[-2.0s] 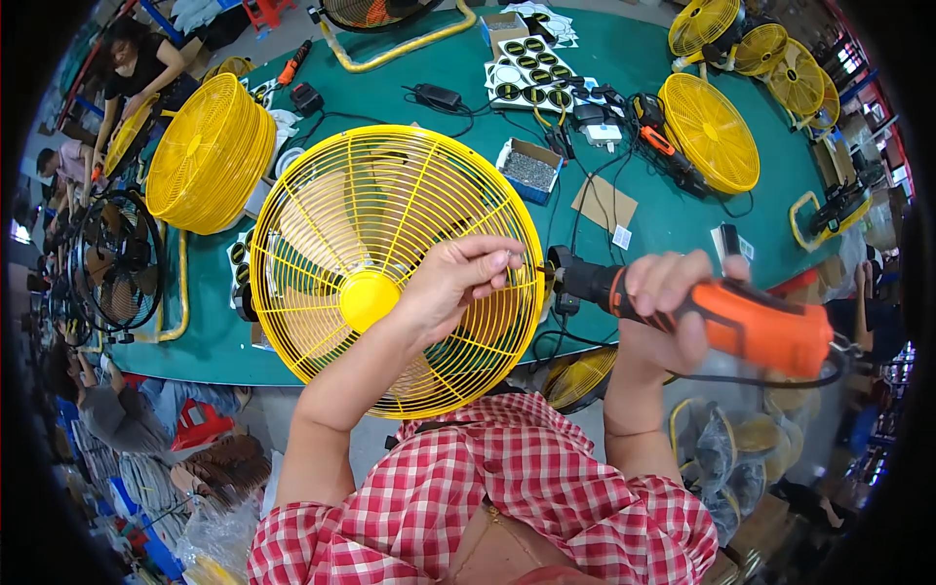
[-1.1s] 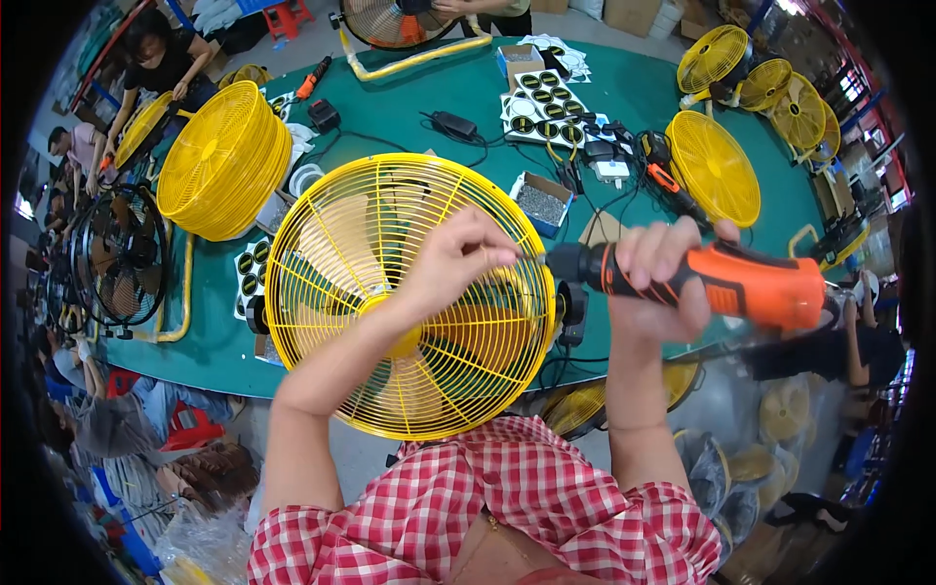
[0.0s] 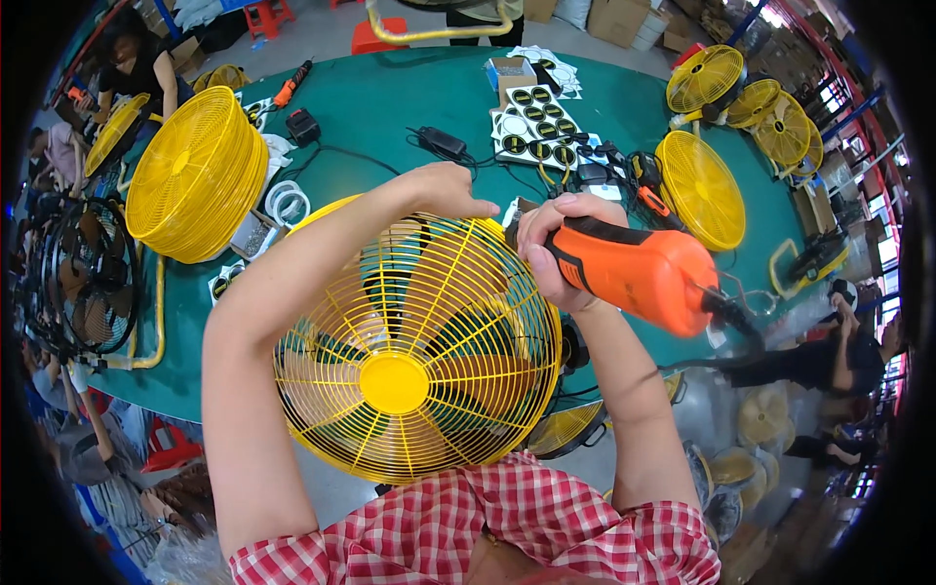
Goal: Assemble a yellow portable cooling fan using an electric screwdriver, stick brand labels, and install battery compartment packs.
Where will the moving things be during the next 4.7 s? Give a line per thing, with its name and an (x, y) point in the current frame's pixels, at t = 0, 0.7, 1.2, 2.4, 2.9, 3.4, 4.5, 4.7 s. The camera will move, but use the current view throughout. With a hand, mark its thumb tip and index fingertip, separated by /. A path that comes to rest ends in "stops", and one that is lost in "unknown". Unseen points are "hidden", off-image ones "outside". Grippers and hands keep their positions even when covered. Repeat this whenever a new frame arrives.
yellow floor fan with black back: (407, 342) (407, 342) (407, 342) (442, 314) (460, 333) (462, 335) (445, 336) (445, 336)
orange corded electric screwdriver: (614, 266) (670, 206) (631, 299) hidden hidden hidden hidden hidden
white sheet of round labels: (227, 281) (227, 281) (227, 281) (227, 281) (251, 297) (241, 282) (240, 280) (246, 287)
round black KORICHI label: hidden hidden hidden hidden hidden hidden (284, 216) (362, 228)
left hand: (497, 212)/(451, 209) (471, 156)/(454, 173) (195, 311)/(200, 308) (335, 390)/(333, 374) (245, 314)/(230, 315) (244, 296)/(244, 293) (228, 313)/(230, 306) (244, 315)/(244, 311)
right hand: (531, 246)/(570, 196) (635, 202)/(653, 168) (619, 304)/(630, 293) (521, 329)/(519, 299) (454, 405)/(446, 391) (460, 409)/(454, 396) (306, 213)/(306, 211) (389, 224)/(385, 223)

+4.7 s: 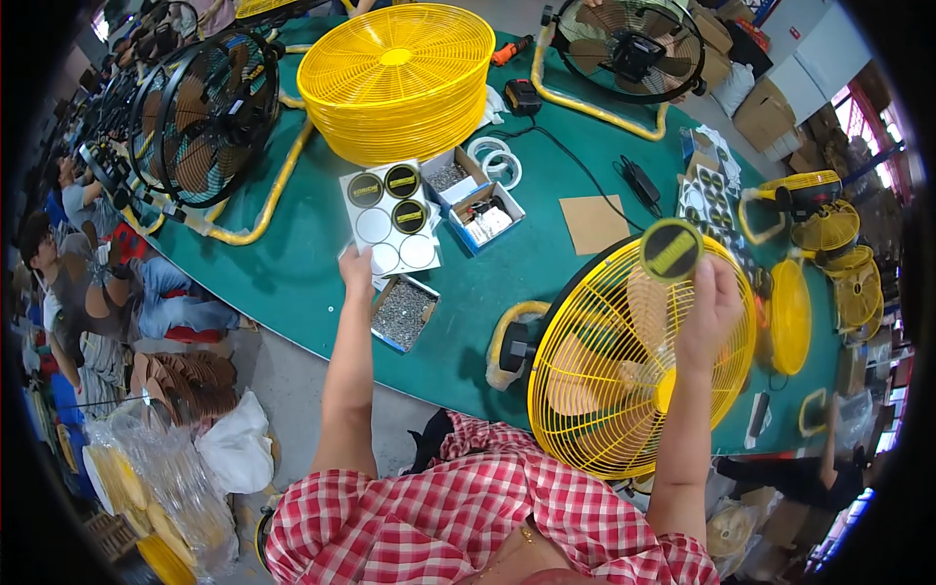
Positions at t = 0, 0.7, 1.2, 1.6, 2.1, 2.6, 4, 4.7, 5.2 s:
yellow floor fan with black back: (641, 358) (641, 358) (640, 323) (646, 324) (646, 324) (646, 324) (646, 324) (636, 335) (728, 346)
round black KORICHI label: (671, 250) (606, 387) (593, 391) (609, 408) (635, 400) (637, 356) (639, 356) hidden hidden
left hand: (371, 246)/(371, 242) (605, 414)/(611, 383) (591, 403)/(595, 388) (606, 418)/(607, 404) (625, 406)/(620, 400) (623, 361)/(616, 358) (622, 401)/(616, 400) (594, 427)/(591, 418) (734, 318)/(731, 283)
right hand: (704, 263)/(695, 258) (610, 428)/(619, 415) (621, 410)/(636, 403) (633, 417)/(630, 414) (657, 406)/(653, 406) (657, 364)/(655, 365) (719, 342)/(715, 351) (717, 291)/(710, 283) (592, 294)/(578, 292)

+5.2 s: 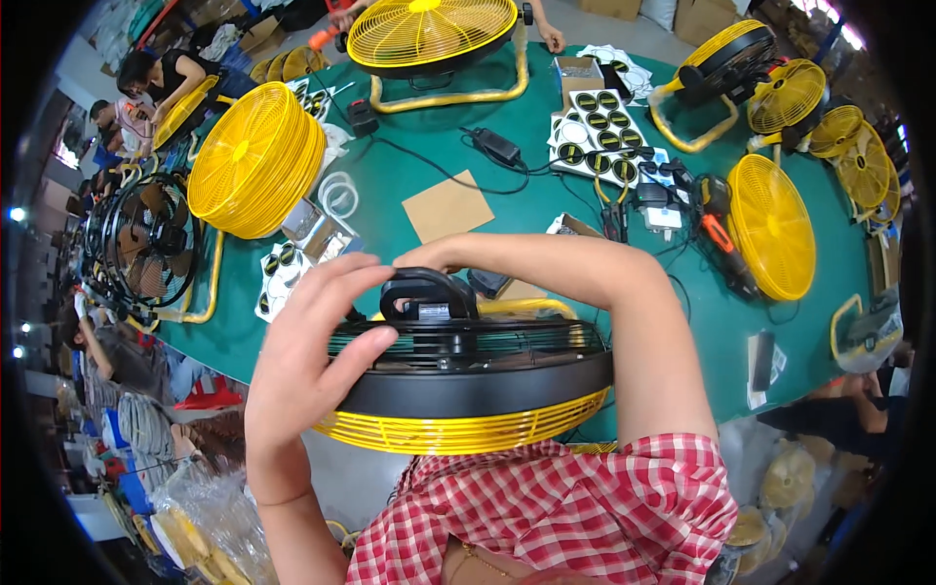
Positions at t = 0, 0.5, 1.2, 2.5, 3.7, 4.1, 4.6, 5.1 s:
yellow floor fan with black back: (456, 377) (485, 349) (487, 304) (426, 297) (423, 294) (449, 287) (513, 337) (466, 365)
black battery pack with red latch: (487, 281) (487, 281) (456, 223) (426, 263) (432, 265) (434, 265) (454, 243) (540, 269)
left hand: (384, 341)/(379, 285) (384, 365)/(376, 295) (380, 379)/(370, 312) (370, 365)/(379, 302) (361, 359)/(374, 305) (361, 344)/(383, 308) (358, 348)/(358, 292) (355, 322)/(373, 276)
right hand: (404, 309)/(401, 308) (413, 296)/(418, 281) (431, 231)/(410, 241) (435, 259)/(409, 270) unknown

